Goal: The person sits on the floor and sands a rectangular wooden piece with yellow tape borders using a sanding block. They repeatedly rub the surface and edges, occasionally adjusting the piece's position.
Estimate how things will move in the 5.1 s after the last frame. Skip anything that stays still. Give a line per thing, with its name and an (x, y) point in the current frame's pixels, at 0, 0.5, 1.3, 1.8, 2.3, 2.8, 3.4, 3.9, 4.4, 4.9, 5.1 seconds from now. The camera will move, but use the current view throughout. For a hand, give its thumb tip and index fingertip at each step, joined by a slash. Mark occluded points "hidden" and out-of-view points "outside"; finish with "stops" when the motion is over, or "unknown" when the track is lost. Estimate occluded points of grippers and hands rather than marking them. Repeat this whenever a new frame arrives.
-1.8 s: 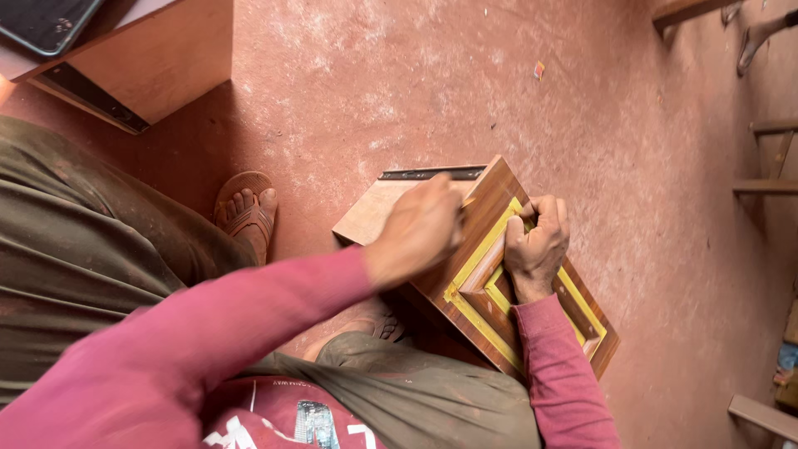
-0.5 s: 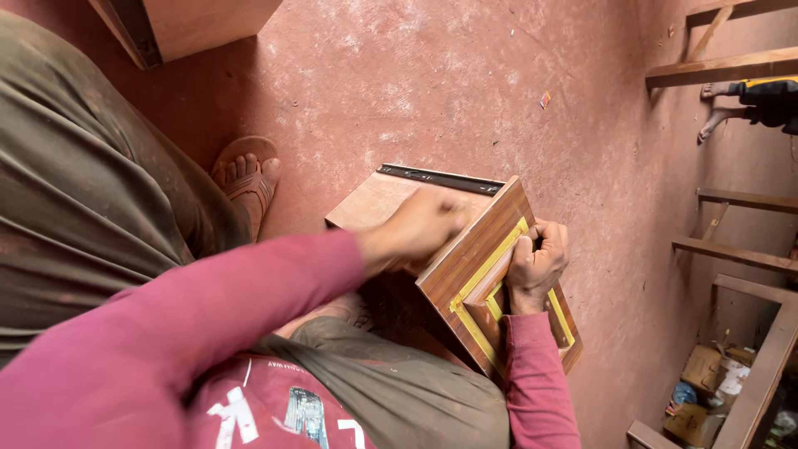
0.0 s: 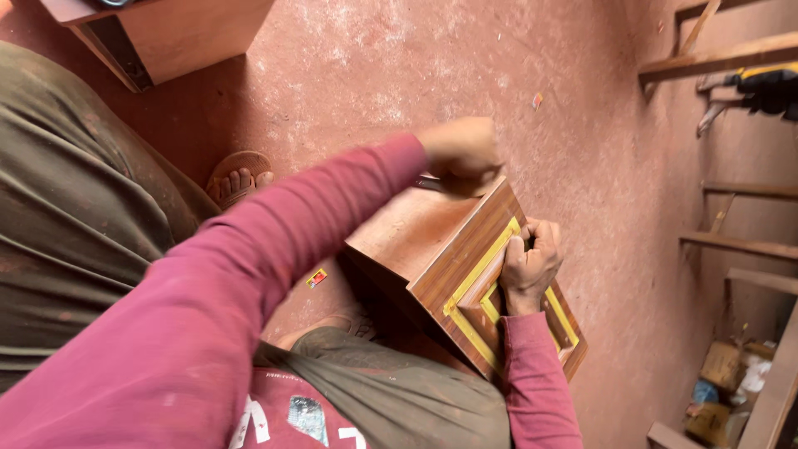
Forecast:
wooden drawer with yellow tape borders: (489, 281) (489, 281) (494, 277) (495, 279) (488, 279) (482, 273) (485, 273) (488, 277) (494, 283) (474, 273) (478, 277)
small folded piece of orange sandpaper: (494, 175) (492, 155) (383, 257) (448, 208) (394, 273) (326, 354) (367, 273) (348, 372) (380, 320) (380, 321) (402, 308)
left hand: (488, 174)/(488, 180) (468, 177)/(470, 178) (377, 248)/(399, 253) (468, 219)/(440, 225) (475, 164)/(478, 169) (370, 317)/(367, 305) (383, 222)/(373, 223) (362, 387)/(361, 365) (367, 339)/(355, 326) (374, 351)/(383, 311) (390, 333)/(405, 294)
right hand: (523, 234)/(524, 235) (521, 233)/(523, 238) (525, 225)/(525, 232) (522, 225)/(527, 231) (527, 226)/(527, 231) (527, 225)/(526, 231) (531, 224)/(528, 230) (533, 232)/(533, 231) (528, 233)/(528, 237) (577, 303)/(594, 298) (559, 365)/(557, 371)

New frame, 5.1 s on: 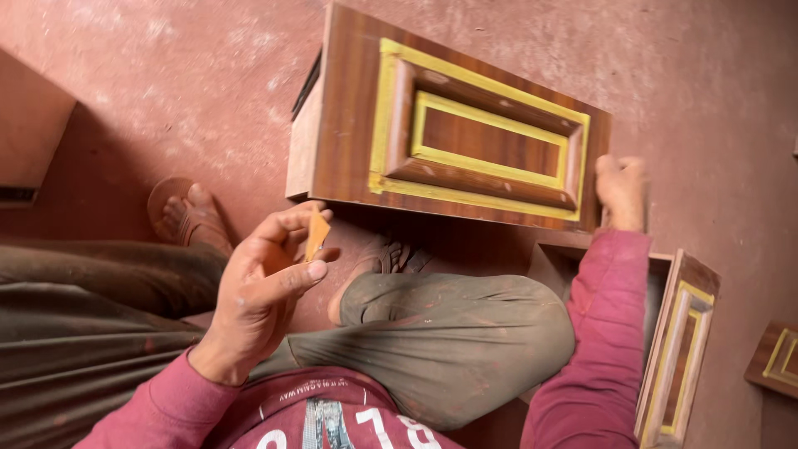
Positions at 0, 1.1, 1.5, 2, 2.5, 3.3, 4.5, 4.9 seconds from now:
wooden drawer with yellow tape borders: (468, 135) (454, 151) stops
small folded piece of orange sandpaper: (317, 234) (381, 254) (376, 260) (372, 264) (356, 241) (360, 258) (358, 261) (368, 273)
left hand: (314, 267)/(318, 218) (394, 295)/(357, 264) (360, 257)/(349, 241) (352, 259)/(335, 245) (351, 258)/(320, 221) (349, 259)/(327, 237) (319, 273)/(334, 236) (330, 250)/(336, 272)
right hand: (606, 158)/(610, 165) (420, 280)/(400, 207) (395, 221)/(388, 194) (392, 265)/(349, 209) (403, 243)/(356, 200) (380, 246)/(360, 220) (381, 234)/(356, 226) (369, 250)/(345, 222)

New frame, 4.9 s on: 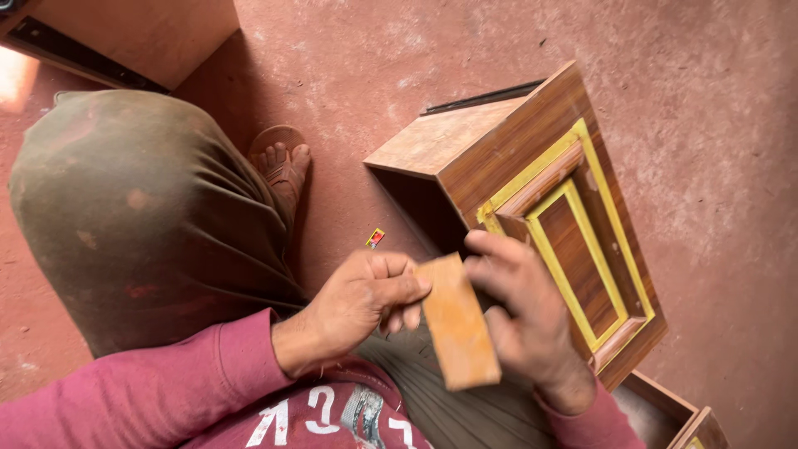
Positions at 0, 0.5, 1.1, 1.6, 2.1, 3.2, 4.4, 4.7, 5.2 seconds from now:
wooden drawer with yellow tape borders: (542, 231) (542, 231) (542, 231) (542, 231) (542, 231) (542, 231) (502, 222) (509, 215) (502, 218)
small folded piece of orange sandpaper: (458, 321) (580, 186) (527, 195) (523, 205) (524, 197) (454, 269) hidden hidden (508, 136)
left hand: (423, 283)/(418, 304) (435, 330)/(429, 315) (439, 336)/(432, 323) (436, 336)/(429, 323) (434, 338)/(425, 326) (442, 282)/(432, 258) (556, 151)/(573, 132) (548, 128)/(560, 122) (523, 133)/(521, 127)
right hand: (471, 302)/(469, 271) (578, 156)/(578, 171) (509, 190)/(514, 190) (518, 201)/(512, 192) (521, 197)/(512, 190) (474, 283)/(482, 275) (565, 180)/(562, 184) (569, 177)/(566, 178) (562, 176)/(559, 184)

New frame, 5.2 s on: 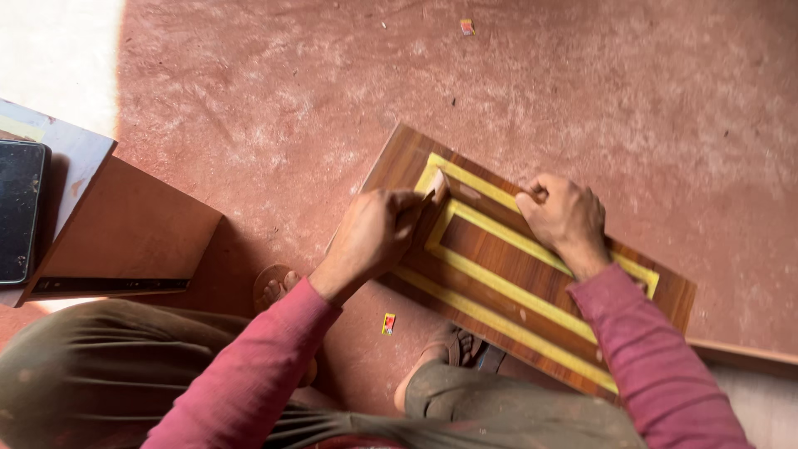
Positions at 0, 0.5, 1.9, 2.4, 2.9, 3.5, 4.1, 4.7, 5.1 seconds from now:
wooden drawer with yellow tape borders: (509, 259) (510, 264) (517, 283) (517, 285) (518, 287) (515, 289) (519, 284) (519, 287) (523, 290)
small folded piece of orange sandpaper: (418, 210) (393, 272) hidden hidden hidden hidden hidden hidden hidden
left hand: (425, 200)/(427, 194) (366, 274)/(386, 261) (431, 228)/(410, 227) (441, 226)/(415, 222) (432, 234)/(416, 228) (431, 218)/(407, 230) (427, 238)/(405, 246) (408, 247)/(386, 247) (415, 263)/(432, 265)
right hand: (527, 195)/(534, 201) (529, 196)/(532, 202) (529, 206)/(534, 218) (528, 210)/(532, 214) (531, 212)/(534, 211) (532, 217)/(536, 217) (537, 215)/(538, 225) (535, 219)/(540, 213) (538, 218)/(540, 220)

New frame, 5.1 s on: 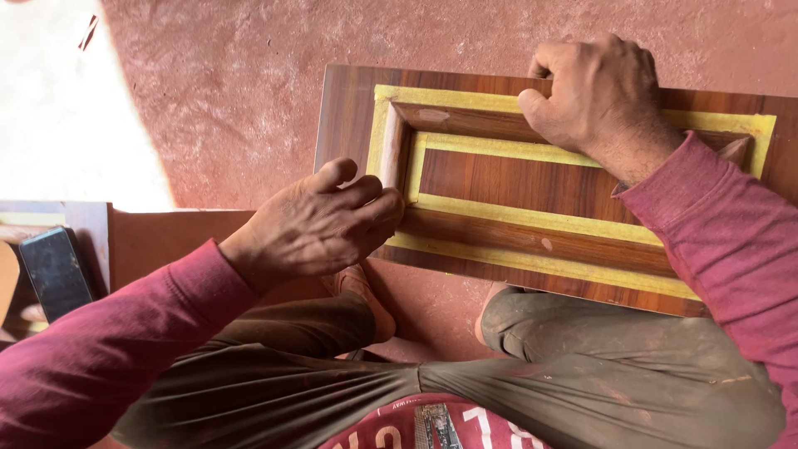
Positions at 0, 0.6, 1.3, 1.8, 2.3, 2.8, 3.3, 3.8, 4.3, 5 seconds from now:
wooden drawer with yellow tape borders: (561, 187) (567, 188) (564, 191) (557, 194) (558, 192) (542, 196) (511, 177) (515, 180) (506, 169) (512, 172)
small folded piece of orange sandpaper: hidden (335, 82) hidden hidden hidden hidden hidden hidden hidden (374, 284)
left hand: (380, 216)/(399, 210) (384, 121)/(399, 150) (374, 158)/(367, 158) (407, 166)/(383, 148) (404, 161)/(394, 168) (408, 115)/(398, 118) (398, 138)/(389, 134) (366, 233)/(365, 231) (356, 333)/(349, 320) (357, 309)/(363, 281)
right hand: (540, 90)/(547, 90) (545, 79)/(552, 84) (547, 84)/(551, 94) (547, 85)/(548, 95) (545, 87)/(548, 97) (541, 100)/(543, 99) (531, 94)/(533, 88) (536, 96)/(540, 81) (536, 63)/(533, 62) (527, 68)/(528, 63)

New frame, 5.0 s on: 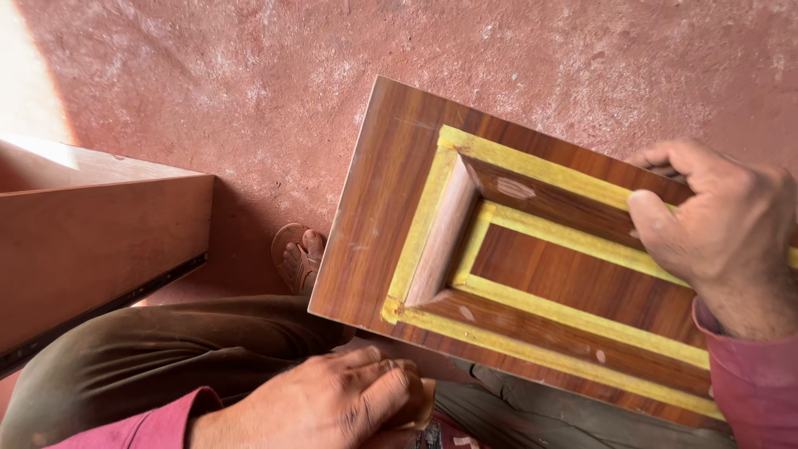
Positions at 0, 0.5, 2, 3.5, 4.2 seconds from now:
wooden drawer with yellow tape borders: (586, 274) (607, 289) (655, 284) (679, 298) (675, 303)
small folded piece of orange sandpaper: (421, 402) (433, 357) hidden hidden hidden
left hand: (402, 438)/(406, 392) (424, 380)/(443, 345) (449, 257)/(450, 250) (491, 242)/(467, 260) (438, 200)/(451, 181)
right hand: (652, 171)/(648, 160) (620, 187)/(629, 173) (580, 216)/(619, 153) (630, 208)/(703, 133) (645, 204)/(714, 132)

